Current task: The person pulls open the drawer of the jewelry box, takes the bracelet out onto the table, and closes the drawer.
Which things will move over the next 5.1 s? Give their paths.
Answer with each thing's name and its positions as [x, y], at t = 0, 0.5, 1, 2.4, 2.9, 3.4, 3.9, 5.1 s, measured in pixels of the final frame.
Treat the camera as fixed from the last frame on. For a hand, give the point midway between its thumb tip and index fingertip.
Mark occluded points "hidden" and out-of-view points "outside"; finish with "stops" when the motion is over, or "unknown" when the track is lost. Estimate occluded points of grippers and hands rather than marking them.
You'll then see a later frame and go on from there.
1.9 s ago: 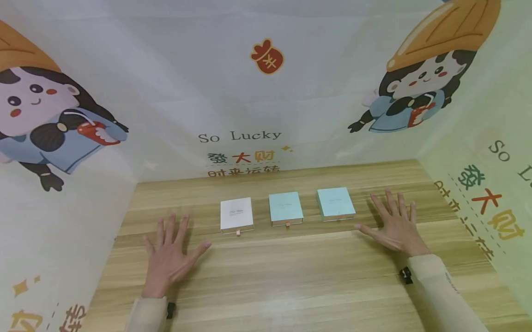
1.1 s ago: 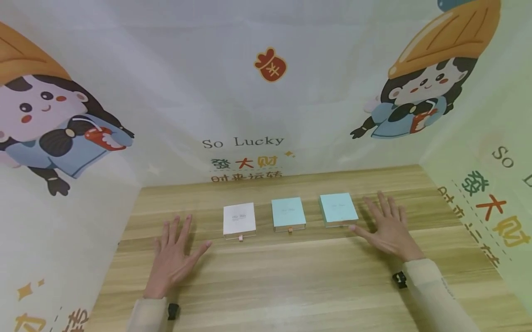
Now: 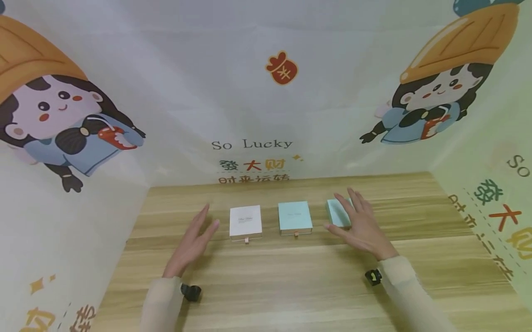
white jewelry box with drawer: [245, 222] [245, 222] [245, 222] [245, 224] [244, 225] [240, 231] [238, 238] [236, 255]
left hand: [211, 209] [213, 201] [222, 199] [230, 206] [228, 209] [222, 220] [220, 232] [221, 257]
right hand: [320, 206] [299, 207] [277, 214] [252, 226] [252, 226] [252, 227] [251, 228] [246, 233]

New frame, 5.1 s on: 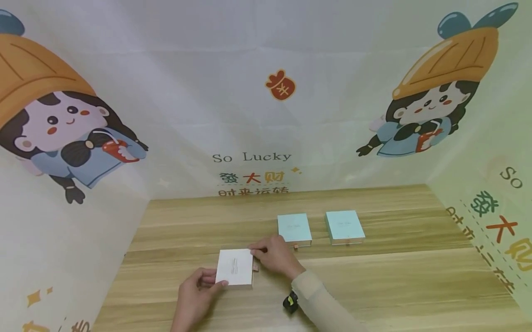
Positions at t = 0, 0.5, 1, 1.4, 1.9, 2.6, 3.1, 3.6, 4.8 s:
left hand: [220, 269] [219, 269] [225, 249] [241, 252] [246, 260] stops
right hand: [245, 244] [246, 241] [251, 243] [254, 251] [249, 261] [249, 262] [250, 262] [252, 263] [265, 262]

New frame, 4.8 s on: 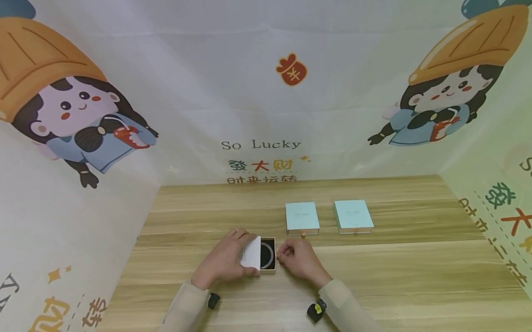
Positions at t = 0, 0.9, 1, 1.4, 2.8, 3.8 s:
right hand: [272, 250] [274, 250] [274, 250] [276, 251] [284, 251] [287, 251]

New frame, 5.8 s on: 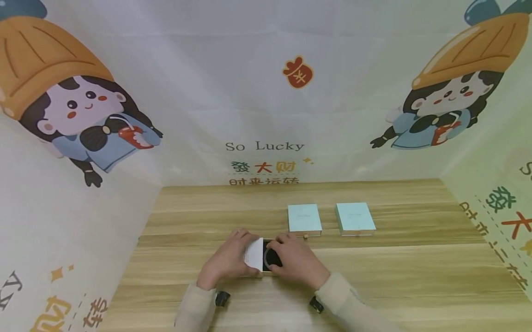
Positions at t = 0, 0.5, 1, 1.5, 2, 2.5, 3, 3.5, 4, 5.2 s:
silver ring bracelet: [276, 256] [275, 256] [275, 256] [275, 247] [271, 227] [262, 218] [254, 214] [250, 218] [248, 220] [248, 222]
right hand: [262, 250] [262, 251] [261, 251] [262, 241] [257, 224] [250, 215] [243, 210] [240, 215] [237, 219] [236, 215]

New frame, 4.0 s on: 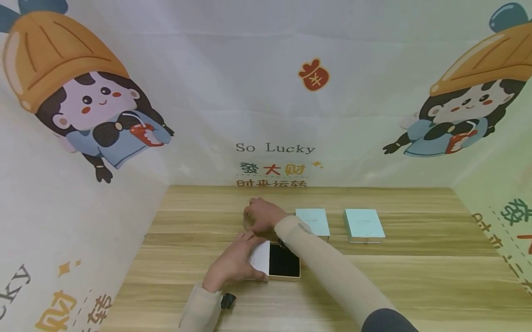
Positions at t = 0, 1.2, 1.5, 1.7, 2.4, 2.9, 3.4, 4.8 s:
right hand: [243, 220] [243, 216] [246, 213] [247, 212] [260, 211] [282, 206] [310, 210] [295, 254]

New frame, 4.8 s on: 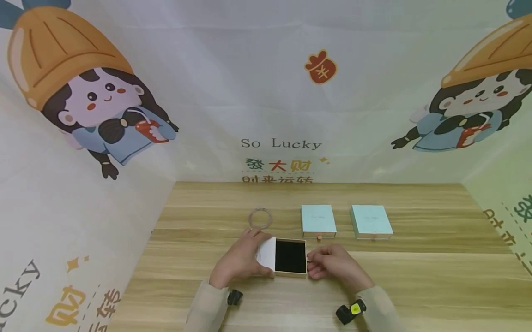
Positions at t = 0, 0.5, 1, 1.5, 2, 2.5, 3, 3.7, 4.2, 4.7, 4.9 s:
white jewelry box with drawer: [273, 255] [272, 256] [273, 256] [271, 255] [270, 255] [267, 254] [264, 255] [262, 255] [261, 255] stops
left hand: [267, 248] [267, 248] [267, 248] [267, 248] [267, 248] [267, 248] [267, 248] [267, 248] [266, 247] [251, 229] [243, 231]
right hand: [300, 251] [299, 253] [299, 252] [297, 251] [293, 251] [286, 250] [278, 250] [271, 251] [271, 248] [271, 242] [267, 239]

